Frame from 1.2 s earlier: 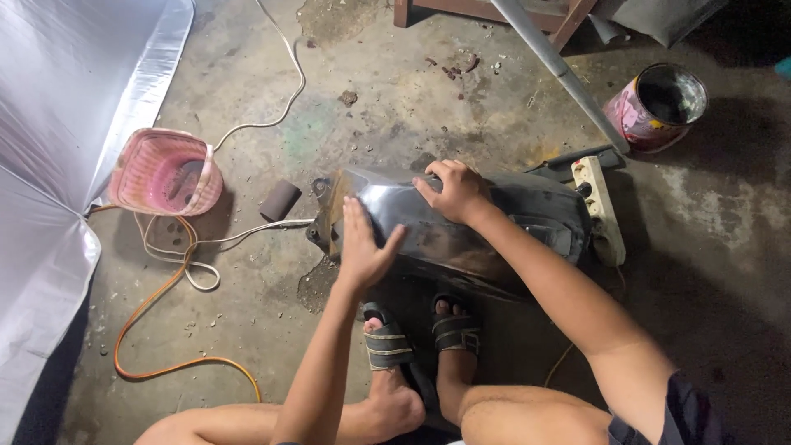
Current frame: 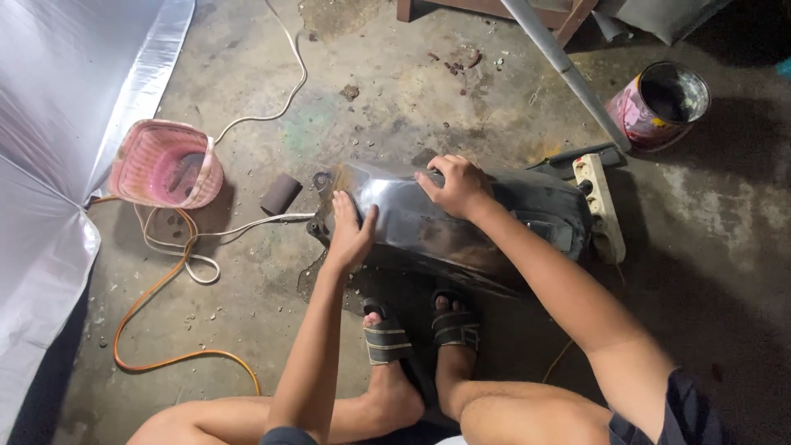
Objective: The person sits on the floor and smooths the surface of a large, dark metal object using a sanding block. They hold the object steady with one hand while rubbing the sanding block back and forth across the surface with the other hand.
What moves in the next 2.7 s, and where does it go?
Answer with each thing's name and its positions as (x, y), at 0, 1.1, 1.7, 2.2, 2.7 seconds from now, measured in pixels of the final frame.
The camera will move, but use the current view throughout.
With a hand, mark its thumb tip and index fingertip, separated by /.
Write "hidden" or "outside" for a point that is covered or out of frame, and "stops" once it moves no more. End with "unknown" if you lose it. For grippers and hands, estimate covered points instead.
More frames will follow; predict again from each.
dark sanding block: (345, 210) (344, 199) (349, 203) (375, 191) (349, 187)
left hand: (376, 204)/(341, 192) (354, 189)/(336, 176) (376, 200)/(346, 182) (416, 207)/(383, 169) (365, 184)/(354, 167)

